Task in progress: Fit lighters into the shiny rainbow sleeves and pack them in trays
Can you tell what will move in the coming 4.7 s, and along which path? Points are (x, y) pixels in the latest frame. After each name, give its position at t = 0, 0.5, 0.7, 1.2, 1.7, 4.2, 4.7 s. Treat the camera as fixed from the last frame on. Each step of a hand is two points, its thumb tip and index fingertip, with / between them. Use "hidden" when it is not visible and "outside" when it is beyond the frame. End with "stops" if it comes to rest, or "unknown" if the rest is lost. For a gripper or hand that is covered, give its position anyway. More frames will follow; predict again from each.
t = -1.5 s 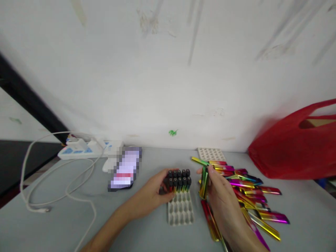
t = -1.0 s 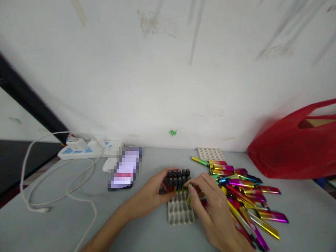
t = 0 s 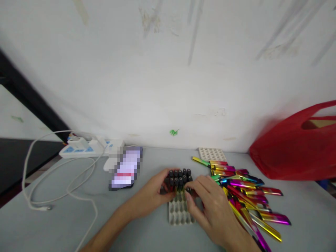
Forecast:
green and gold sleeved lighter: (202, 162) (202, 162) (202, 162) (202, 162) (202, 162) (200, 169) (202, 167)
left hand: (177, 195)/(182, 173) (175, 196)/(181, 174) (176, 195)/(181, 174) (176, 195)/(181, 173) (175, 195)/(181, 175) (213, 205)/(198, 181) (166, 158)/(166, 156)
right hand: (188, 194)/(185, 195) (192, 191)/(186, 190) (193, 188)/(188, 186) (209, 175)/(202, 171) (202, 175)/(200, 163) (200, 170)/(199, 169) (200, 166)/(199, 163)

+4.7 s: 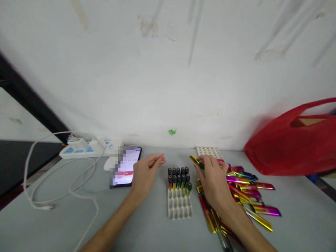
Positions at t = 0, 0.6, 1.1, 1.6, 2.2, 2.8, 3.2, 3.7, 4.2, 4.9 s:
green and gold sleeved lighter: (198, 163) (201, 161) (209, 169) (210, 171) (210, 171) (210, 171) (209, 172) (206, 173) (201, 175) (194, 177)
left hand: (164, 156)/(164, 155) (165, 162)/(164, 171) (164, 165)/(168, 166) (164, 166)/(168, 168) (161, 161)/(165, 159) (159, 161)/(163, 155) (159, 168)/(165, 161) (166, 166)/(168, 165) (168, 168)/(168, 175) (168, 170)/(170, 172)
right hand: (197, 163)/(196, 161) (196, 160)/(196, 159) (205, 156)/(207, 167) (203, 157)/(206, 169) (203, 157)/(206, 168) (203, 157)/(206, 168) (202, 158)/(205, 168) (198, 160)/(201, 171) unknown

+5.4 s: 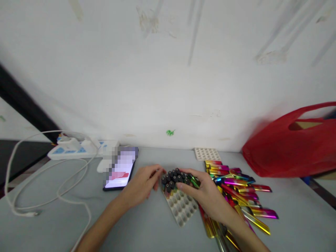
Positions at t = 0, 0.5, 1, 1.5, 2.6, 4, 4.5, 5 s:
white plastic tray with lighters: (179, 202) (178, 204) (178, 195) stops
green and gold sleeved lighter: (194, 181) (192, 180) (203, 177) (205, 176) (205, 176) (204, 173) stops
left hand: (165, 170)/(166, 177) (160, 165)/(165, 172) (156, 162)/(148, 176) (155, 161)/(157, 165) (151, 181)/(167, 165) (152, 160)/(170, 159) (161, 162)/(168, 168) (167, 169)/(169, 170)
right hand: (177, 184)/(174, 172) (177, 186)/(175, 169) (195, 162)/(190, 165) (198, 162)/(192, 164) (198, 162)/(192, 165) (201, 162)/(208, 181) stops

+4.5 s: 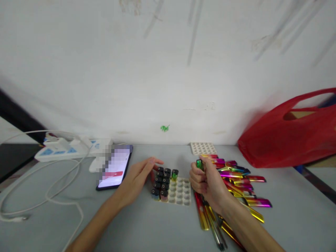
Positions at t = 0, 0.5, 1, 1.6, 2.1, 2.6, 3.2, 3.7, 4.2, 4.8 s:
green and gold sleeved lighter: (200, 167) (198, 168) (198, 168) (176, 182) (176, 183) (175, 181) stops
left hand: (155, 158)/(163, 164) (162, 166)/(164, 166) (161, 167)/(164, 169) (161, 166)/(161, 157) (161, 164)/(160, 157) (161, 164)/(161, 158) stops
right hand: (197, 156)/(203, 175) (195, 158)/(202, 176) (196, 154)/(196, 171) (174, 185)/(171, 182) (174, 188)/(170, 183) (176, 186)/(172, 182) (173, 222)/(163, 222) unknown

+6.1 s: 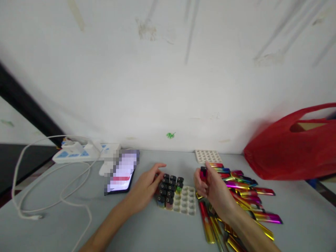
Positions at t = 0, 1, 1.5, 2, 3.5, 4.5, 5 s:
pink and gold sleeved lighter: (204, 174) (205, 177) (206, 181) (208, 179) (191, 195) (179, 194) (179, 194)
left hand: (165, 173)/(168, 168) (165, 174)/(168, 171) (165, 173)/(167, 170) (165, 173)/(167, 170) (165, 174)/(169, 173) stops
right hand: (204, 161)/(199, 183) (204, 165)/(205, 188) (203, 170)/(207, 191) (207, 165)/(209, 187) (187, 192)/(187, 195) (184, 199)/(179, 191) (221, 168)/(219, 167)

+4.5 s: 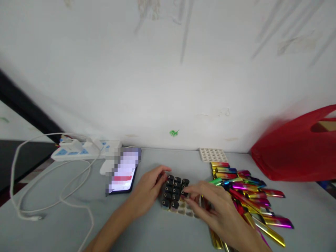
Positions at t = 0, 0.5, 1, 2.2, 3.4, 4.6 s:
blue and gold sleeved lighter: (225, 170) (228, 170) hidden (227, 166) (217, 179) (213, 186)
left hand: (168, 173)/(173, 172) (168, 174)/(173, 173) (168, 174)/(173, 174) (168, 174)/(173, 176) (170, 175)/(174, 176) (170, 213)/(169, 190)
right hand: (190, 201)/(185, 193) (228, 167)/(225, 166) unknown

